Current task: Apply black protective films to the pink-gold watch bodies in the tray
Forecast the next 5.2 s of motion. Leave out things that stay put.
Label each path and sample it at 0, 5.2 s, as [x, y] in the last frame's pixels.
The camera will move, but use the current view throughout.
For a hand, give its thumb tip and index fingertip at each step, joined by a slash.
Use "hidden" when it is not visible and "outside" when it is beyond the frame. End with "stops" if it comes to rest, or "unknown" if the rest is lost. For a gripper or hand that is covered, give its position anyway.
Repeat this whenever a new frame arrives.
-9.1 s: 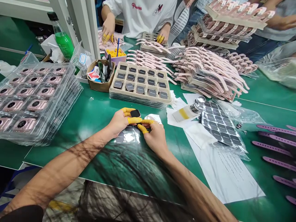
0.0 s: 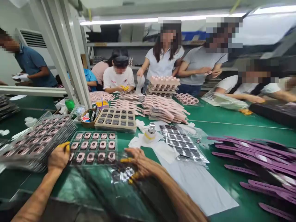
pink-gold watch body: [111, 157] [117, 148]
small white wipe: [134, 143] [125, 148]
left hand: [69, 145]/[71, 144] [121, 156]/[118, 141]
right hand: [131, 181]/[122, 162] [128, 140]/[127, 141]

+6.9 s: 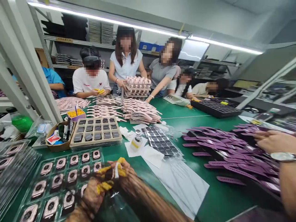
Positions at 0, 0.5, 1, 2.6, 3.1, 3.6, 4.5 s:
small white wipe: [117, 170] [121, 165] [113, 176] [122, 170] stops
black protective film: hidden hidden hidden hidden hidden [128, 182] [113, 177]
right hand: [117, 166]/[116, 167] [116, 168]/[116, 166] [112, 173]/[112, 174] [129, 172]/[128, 169] [129, 191]/[125, 189] [129, 179]/[131, 177] [112, 177]/[117, 172]

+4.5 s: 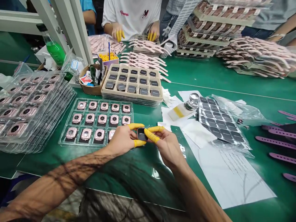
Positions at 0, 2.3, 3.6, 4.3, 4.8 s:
pink-gold watch body: [142, 134] [125, 140] stops
pink-gold watch body: [126, 120] hidden [153, 165] [143, 128] [143, 128]
small white wipe: [163, 126] [163, 126] [163, 126] [151, 124] [152, 123]
black protective film: [142, 133] [125, 140] stops
left hand: [145, 144]/[144, 129] [132, 121]/[130, 124] [162, 185]/[163, 166] [156, 144]/[149, 122] [153, 141]/[147, 123]
right hand: [142, 134]/[146, 131] [145, 148]/[139, 137] [164, 119]/[165, 121] [154, 125]/[151, 123] [152, 126]/[148, 125]

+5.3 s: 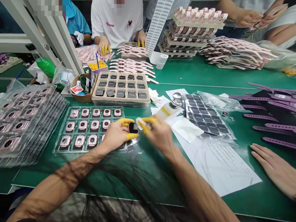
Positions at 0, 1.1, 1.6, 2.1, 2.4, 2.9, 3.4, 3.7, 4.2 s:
pink-gold watch body: [133, 128] [124, 119] [123, 118] [123, 118] [123, 119] [122, 118] [131, 125] [132, 129] [133, 130]
small white wipe: [140, 123] [145, 116] stops
black protective film: hidden hidden hidden hidden [134, 131] [129, 141] [135, 126] [133, 129] [133, 130]
left hand: [140, 138]/[134, 123] [131, 127]/[124, 114] [132, 127]/[125, 114] [130, 126]/[124, 113] [130, 127]/[124, 113] [130, 126]/[123, 112] [134, 136]/[133, 121] [135, 138]/[135, 124] [134, 139]/[135, 125]
right hand: [144, 123]/[143, 122] [141, 132]/[135, 131] [139, 132]/[134, 133] [137, 130]/[134, 131] [140, 130]/[136, 130] [133, 141]/[131, 144] [136, 124]/[139, 122] [134, 127]/[138, 126] [133, 127]/[137, 127]

